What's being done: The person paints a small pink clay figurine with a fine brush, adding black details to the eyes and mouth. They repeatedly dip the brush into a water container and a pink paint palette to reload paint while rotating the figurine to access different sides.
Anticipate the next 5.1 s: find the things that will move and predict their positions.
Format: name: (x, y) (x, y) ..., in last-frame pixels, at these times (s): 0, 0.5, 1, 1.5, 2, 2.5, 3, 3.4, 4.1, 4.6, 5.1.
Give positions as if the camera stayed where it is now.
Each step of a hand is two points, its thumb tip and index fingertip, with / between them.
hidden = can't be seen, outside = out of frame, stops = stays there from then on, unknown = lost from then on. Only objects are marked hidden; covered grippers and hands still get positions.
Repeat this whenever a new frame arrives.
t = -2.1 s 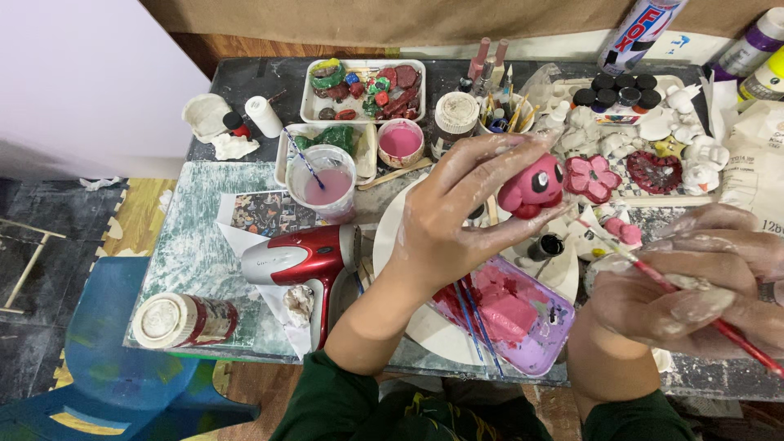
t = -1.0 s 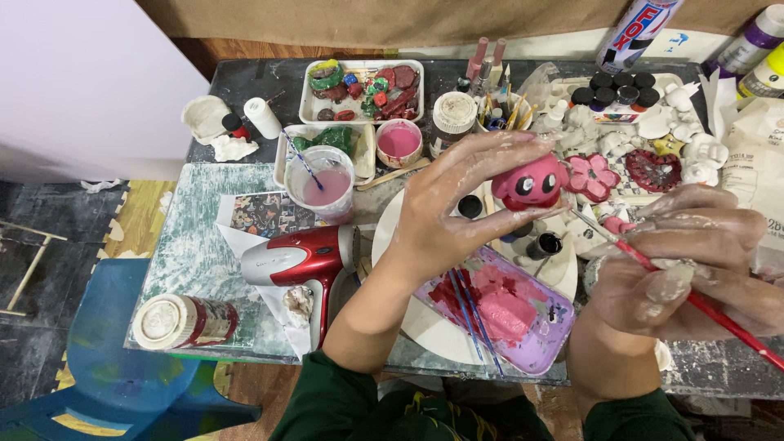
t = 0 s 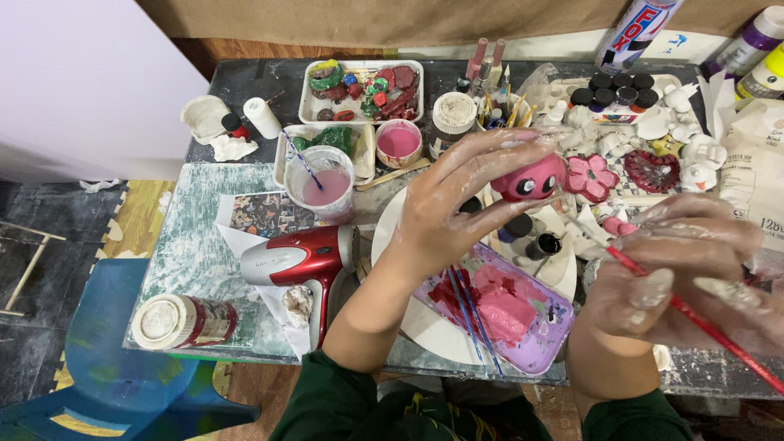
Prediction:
pink clay figurine: (529, 179) (530, 180) (532, 183) (532, 185) (532, 186) (533, 195) (536, 192) (531, 174) (509, 172) (435, 252) (453, 255)
red-handled fine paintbrush: (674, 299) (688, 284) (674, 287) (671, 291) (672, 285) (682, 274) (684, 277) (722, 227) (735, 287) (597, 327) (576, 327)
left hand: (530, 206)/(534, 152) (531, 208)/(534, 155) (527, 211)/(533, 164) (526, 213)/(532, 167) (525, 215)/(536, 165) (521, 218)/(542, 176) (528, 214)/(543, 176) (531, 210)/(536, 144) (518, 206)/(501, 144) (454, 268)/(428, 226) (467, 273)/(446, 235)
right hand: (623, 266)/(657, 252) (686, 267)/(754, 283) (634, 261)/(667, 248) (625, 287)/(667, 253) (626, 277)/(682, 261) (661, 264)/(723, 253) (641, 254)/(710, 231) (739, 233)/(726, 215) (734, 269)/(727, 280) (548, 304)/(553, 307) (527, 304)/(534, 306)

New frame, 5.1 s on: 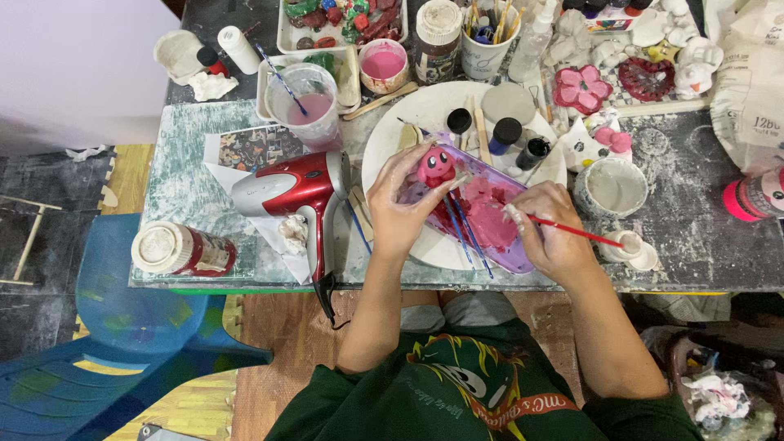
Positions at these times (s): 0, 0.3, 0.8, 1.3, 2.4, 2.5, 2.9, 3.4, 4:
pink clay figurine: (436, 167) (436, 167) (436, 167) (435, 167) (507, 18) (503, 20) (516, 24) (510, 15) (516, 19)
red-handled fine paintbrush: (559, 227) (557, 225) (571, 227) (579, 221) (678, 96) (661, 105) (627, 127) (665, 116) (666, 92)
left hand: (452, 184)/(428, 145) (450, 184)/(429, 145) (451, 185)/(428, 146) (451, 186)/(428, 145) (503, 60)/outside (504, 59)/outside (504, 72)/outside (504, 59)/outside (500, 66)/outside
right hand: (511, 211)/(518, 211) (515, 217)/(518, 219) (525, 222)/(527, 222) (530, 217)/(532, 219) (662, 88)/(682, 76) (637, 97)/(643, 84) (591, 116)/(624, 102) (652, 111)/(642, 109) (673, 74)/(646, 82)

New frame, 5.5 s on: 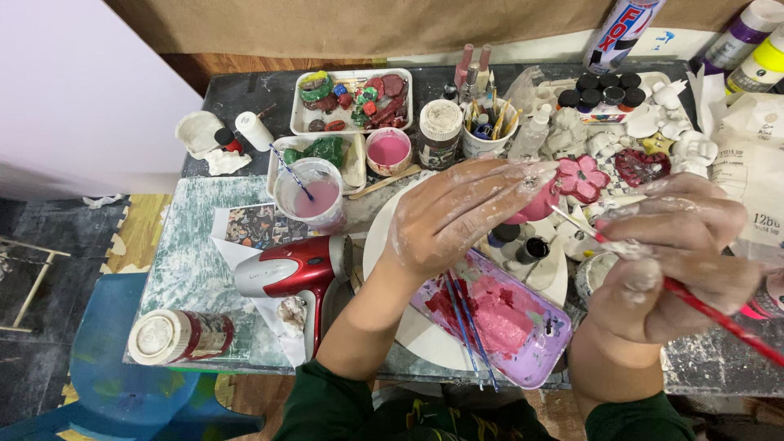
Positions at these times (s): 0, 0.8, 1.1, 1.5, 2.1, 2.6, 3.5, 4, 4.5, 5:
pink clay figurine: (535, 201) (528, 194) (525, 195) stops
red-handled fine paintbrush: (668, 283) (680, 254) (671, 242) (666, 251) (675, 250) (671, 242) (669, 265) stops
left hand: (507, 207)/(527, 183) (513, 219)/(518, 175) (509, 220)/(516, 169) (514, 224)/(514, 168) (515, 222)/(514, 167) (515, 219)/(515, 162) (516, 225)/(519, 168) (517, 224)/(521, 167) (518, 225)/(518, 167) (516, 220)/(513, 164)
right hand: (638, 268)/(666, 251) (674, 248)/(690, 241) (656, 217)/(682, 210) (639, 215)/(672, 221) (648, 226)/(678, 229) (665, 223)/(689, 225) (655, 254)/(680, 241) (663, 254)/(689, 244) (666, 252)/(693, 242) (659, 252)/(685, 249)

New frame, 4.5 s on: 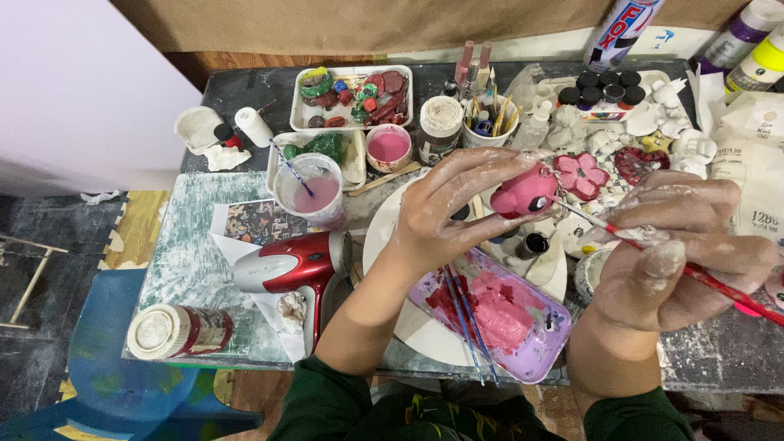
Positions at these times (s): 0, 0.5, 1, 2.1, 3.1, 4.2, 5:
red-handled fine paintbrush: (671, 261) (670, 265) (670, 268) (656, 304) (659, 260) (661, 273) (667, 269)
right hand: (666, 246)/(693, 236) (659, 246)/(685, 243) (658, 249)/(683, 240) (592, 280)/(612, 264) (646, 253)/(678, 242) (645, 247)/(670, 244) (663, 256)/(700, 244)

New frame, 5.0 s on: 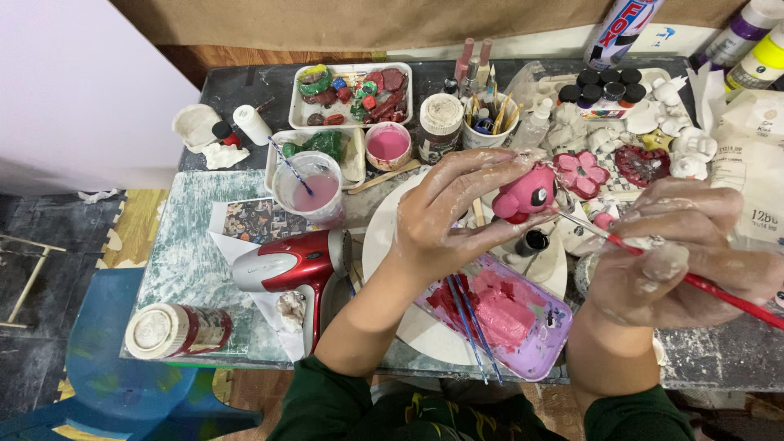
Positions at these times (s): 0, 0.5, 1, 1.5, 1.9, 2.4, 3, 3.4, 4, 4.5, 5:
red-handled fine paintbrush: (669, 268) (663, 281) (663, 279) (668, 272) (657, 294) (659, 295) (659, 286) (656, 286) (651, 292) (655, 293) (662, 282)
left hand: (523, 228)/(519, 165) (524, 228)/(517, 166) (526, 231)/(520, 167) (524, 226)/(518, 166) (524, 224)/(513, 160) (526, 227)/(519, 162) (524, 223)/(512, 160) (531, 220)/(506, 157) stops
right hand: (665, 256)/(702, 243) (636, 263)/(670, 250) (640, 255)/(713, 235) (658, 260)/(688, 241) (619, 282)/(669, 259) (618, 276)/(655, 257) (614, 265)/(656, 250) (616, 260)/(656, 250) (598, 252)/(618, 252) (590, 262)/(627, 249) (614, 249)/(650, 247)

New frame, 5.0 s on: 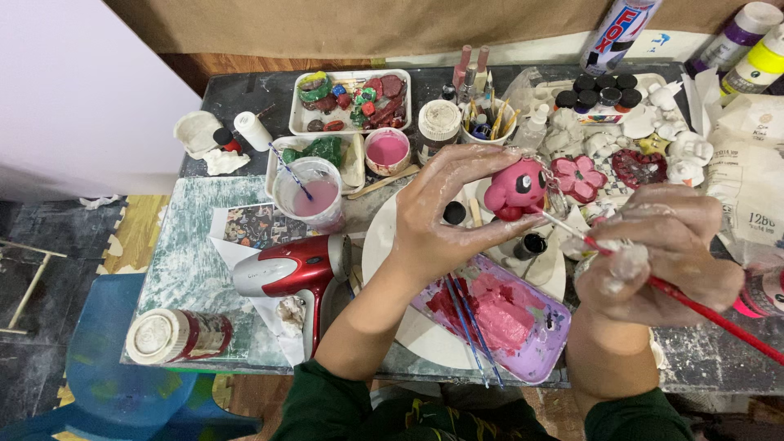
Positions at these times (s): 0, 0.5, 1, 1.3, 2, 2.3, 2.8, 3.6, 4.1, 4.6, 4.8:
pink clay figurine: (516, 189) (518, 194) (522, 199) stops
red-handled fine paintbrush: (658, 283) (666, 291) (661, 294) (658, 298) (670, 285) (666, 291) (657, 307) (655, 304) (660, 297) (655, 309) (657, 305)
left hand: (532, 220)/(506, 157) (520, 221)/(508, 164) (522, 225)/(515, 172) stops
right hand: (610, 250)/(646, 249) (636, 292)/(676, 265) (616, 288)/(669, 265) (608, 289)/(648, 265) (638, 286)/(674, 253) (636, 294)/(696, 256) (588, 280)/(631, 263) (593, 277)/(649, 267) (618, 286)/(670, 267) (588, 282)/(630, 262) (601, 281)/(644, 258)

